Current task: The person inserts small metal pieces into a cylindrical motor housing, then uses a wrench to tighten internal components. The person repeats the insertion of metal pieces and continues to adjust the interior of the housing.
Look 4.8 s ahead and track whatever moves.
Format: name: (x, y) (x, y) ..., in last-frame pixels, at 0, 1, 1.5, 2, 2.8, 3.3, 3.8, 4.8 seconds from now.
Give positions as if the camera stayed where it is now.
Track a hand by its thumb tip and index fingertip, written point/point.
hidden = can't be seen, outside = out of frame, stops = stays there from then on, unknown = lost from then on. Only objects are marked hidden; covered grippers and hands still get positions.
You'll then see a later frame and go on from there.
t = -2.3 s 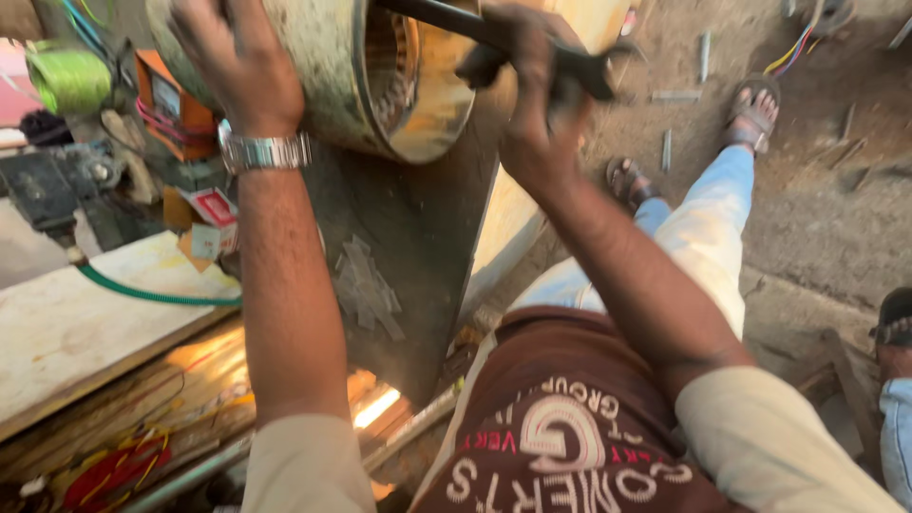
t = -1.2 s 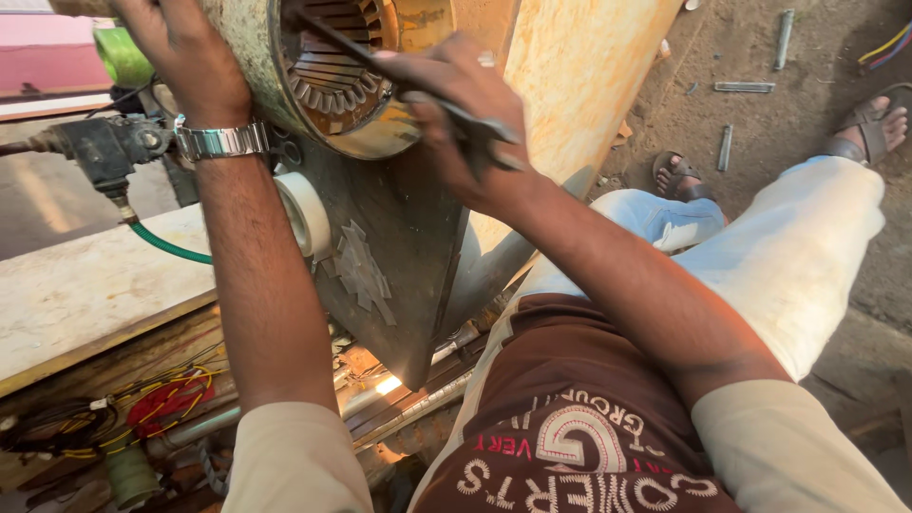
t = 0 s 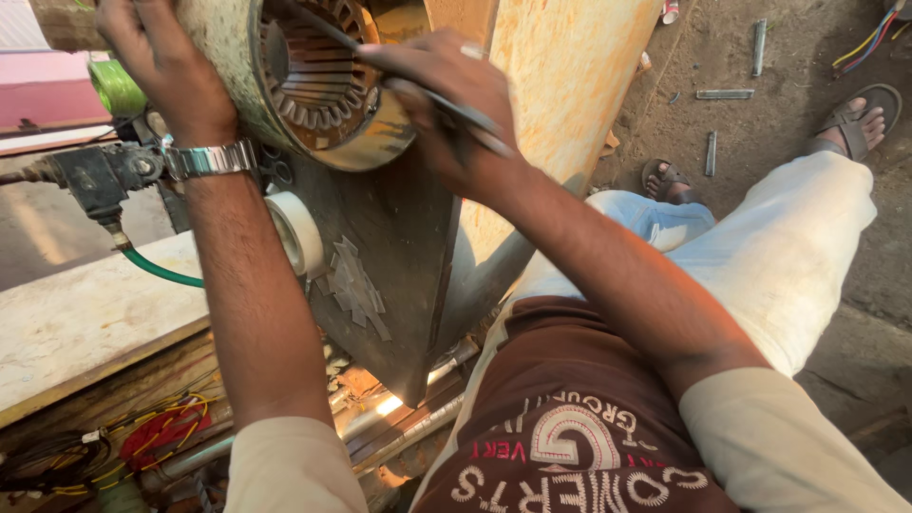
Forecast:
dark combination wrench: (399, 77) (463, 51) (457, 69) (462, 72) (451, 72) (493, 92) (537, 255) (354, 239)
left hand: outside outside outside/(198, 7) outside/(176, 5) outside outside (191, 128)/(183, 155) (362, 261)/(345, 249)
right hand: (391, 83)/(366, 46) (459, 71)/(435, 38) (458, 86)/(439, 53) (468, 91)/(450, 60) (461, 79)/(440, 49) (483, 86)/(457, 65) (502, 266)/(485, 249) (439, 289)/(409, 285)

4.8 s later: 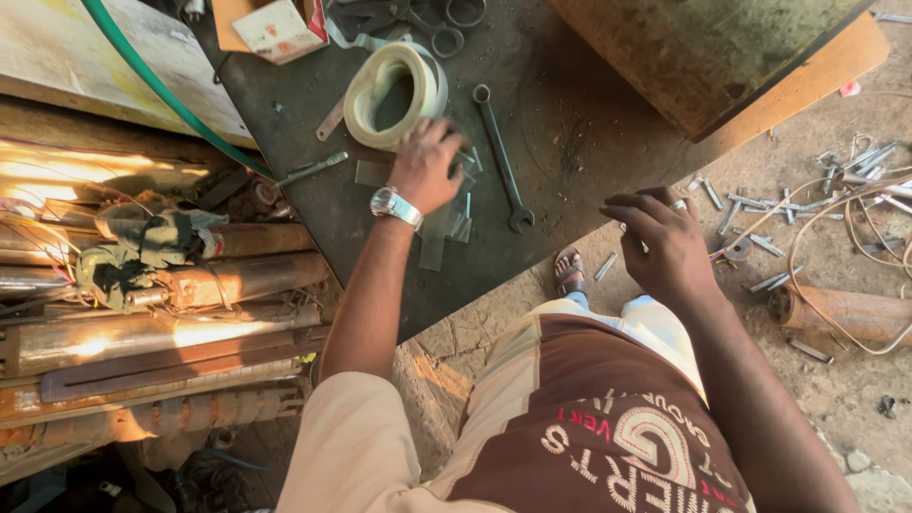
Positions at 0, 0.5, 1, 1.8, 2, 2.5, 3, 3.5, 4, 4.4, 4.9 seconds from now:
small translucent insulation strip: hidden hidden hidden (600, 204) (648, 211) (700, 194) (763, 175) (757, 127) hidden hidden hidden
left hand: (460, 165)/(459, 143) (461, 180)/(458, 145) (457, 160)/(452, 141) (587, 179)/(587, 150) (614, 211)/(630, 179) (707, 207)/(715, 188) (753, 180)/(759, 173) (731, 71)/(724, 69) outside outside outside
right hand: (631, 229)/(607, 212) (646, 244)/(625, 229) (624, 238)/(607, 221) (579, 214)/(602, 157) (642, 220)/(643, 192) (717, 240)/(753, 183) (776, 219)/(805, 166) (755, 133)/(751, 111) (684, 43)/(691, 32) (660, 64)/(669, 43) (661, 58)/(675, 44)

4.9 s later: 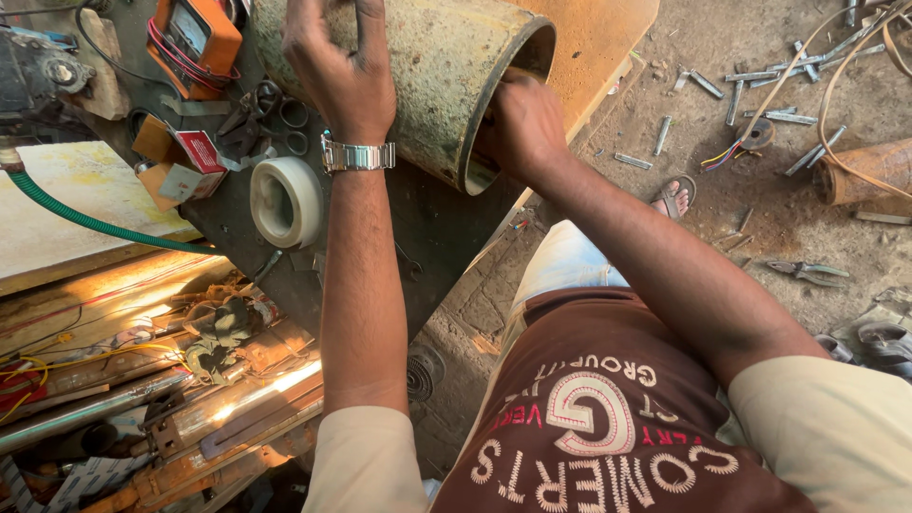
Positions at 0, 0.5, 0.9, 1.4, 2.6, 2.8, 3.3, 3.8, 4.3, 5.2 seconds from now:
left hand: outside outside (370, 4)/(352, 16) (372, 5)/(353, 6) (376, 12)/(358, 19) (377, 12)/(358, 16) (378, 8)/(366, 4) (376, 11)/(364, 7) (375, 14)/(365, 12) (324, 94)/(304, 78)
right hand: (484, 124)/(490, 107) (483, 129)/(486, 99) (489, 154)/(491, 106) (488, 143)/(493, 113) (481, 141)/(481, 114) (493, 136)/(494, 113) (487, 123)/(491, 112) (483, 128)/(489, 113) (474, 144)/(483, 122) (509, 147)/(525, 117)

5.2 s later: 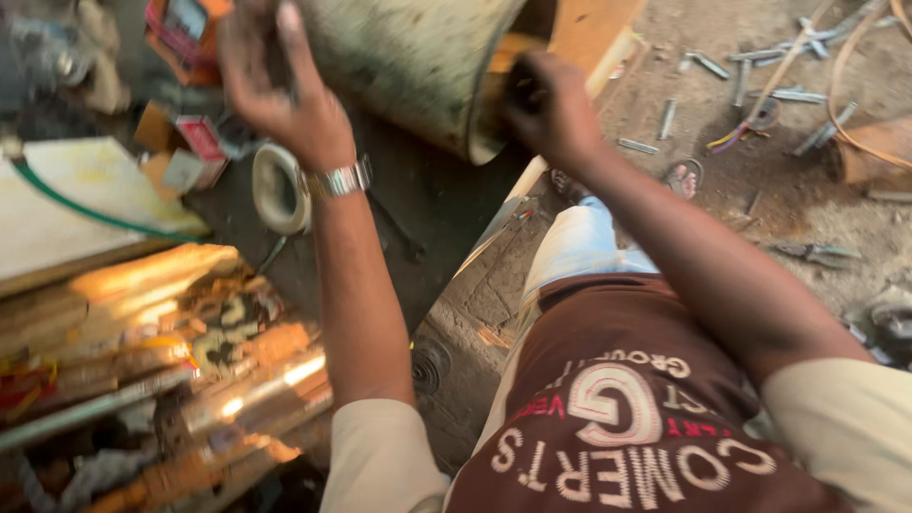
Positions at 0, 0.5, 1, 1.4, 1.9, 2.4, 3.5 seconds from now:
small translucent insulation strip: hidden hidden hidden hidden (382, 241) (497, 280) (547, 223)
left hand: (302, 36)/(280, 20) (407, 254)/(381, 242) (408, 239)/(391, 240) (414, 240)/(390, 218) (399, 238)/(372, 222) (485, 299)/(476, 238) (533, 217)/(533, 210)
right hand: (509, 102)/(525, 65) (681, 150)/(682, 144) (673, 169)/(680, 167) (685, 171)/(693, 171) (686, 176)/(694, 175) (536, 278)/(514, 217) (557, 248)/(547, 206)

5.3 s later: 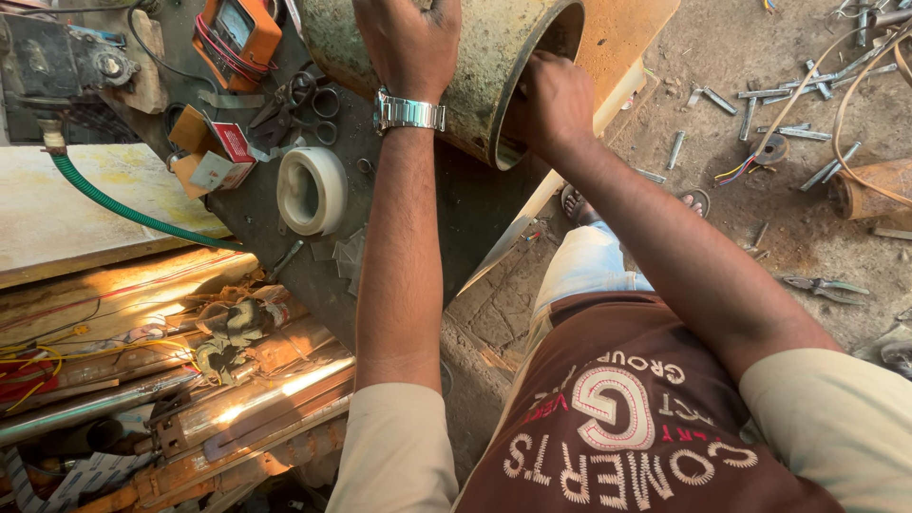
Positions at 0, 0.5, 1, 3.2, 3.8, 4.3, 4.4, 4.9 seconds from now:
small translucent insulation strip: hidden hidden hidden hidden hidden (377, 255) (375, 243) (346, 229)
right hand: (520, 95)/(522, 81) (515, 117)/(511, 78) (529, 108)/(518, 82) (517, 88)/(522, 83) (559, 111)/(560, 96) unknown

